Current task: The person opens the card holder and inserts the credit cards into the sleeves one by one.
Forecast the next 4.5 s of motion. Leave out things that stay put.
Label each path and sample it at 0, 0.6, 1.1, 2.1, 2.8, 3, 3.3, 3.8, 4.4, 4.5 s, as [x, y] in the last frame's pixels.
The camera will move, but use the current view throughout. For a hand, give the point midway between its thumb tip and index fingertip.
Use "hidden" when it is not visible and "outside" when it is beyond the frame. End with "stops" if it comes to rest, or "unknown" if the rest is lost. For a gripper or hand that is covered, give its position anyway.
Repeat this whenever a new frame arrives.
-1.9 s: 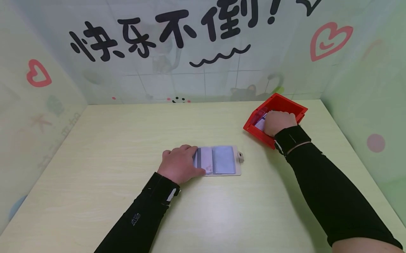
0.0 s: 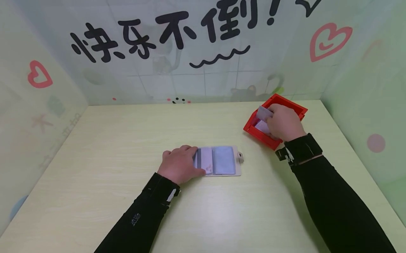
lavender credit card: [265, 115] [248, 116] [235, 125] [223, 143] [222, 151] [221, 152] [221, 154] [218, 158] [219, 160] [219, 161]
right hand: [261, 118] [243, 118] [234, 126] [221, 133] [220, 142] [220, 143] [218, 145] [217, 150] [220, 152] [220, 153]

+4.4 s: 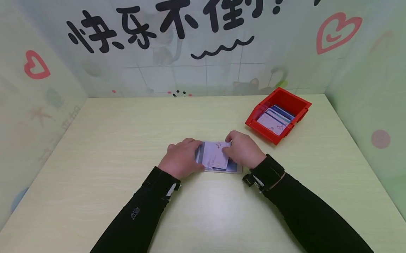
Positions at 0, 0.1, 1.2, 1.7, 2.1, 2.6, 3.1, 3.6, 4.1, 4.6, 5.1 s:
lavender credit card: [220, 155] [220, 156] [220, 154] [216, 156] [214, 155] [214, 155] [213, 155] [210, 154] [205, 156] stops
left hand: [201, 155] [201, 155] [201, 156] [200, 154] [199, 149] [197, 142] [199, 142] [199, 142] [196, 141] [192, 142] [194, 144]
right hand: [221, 147] [222, 148] [221, 149] [216, 149] [216, 149] [215, 149] [213, 151] [207, 156] [207, 157] [217, 148] [230, 154]

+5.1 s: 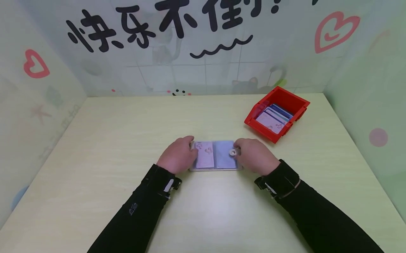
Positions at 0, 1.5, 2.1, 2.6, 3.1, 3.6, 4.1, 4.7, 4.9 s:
left hand: [194, 143] [199, 134] [209, 138] [214, 145] [215, 152] [217, 157] stops
right hand: [229, 152] [228, 146] [230, 146] [229, 147] [229, 146] [228, 147] [224, 151] [221, 152] [220, 153]

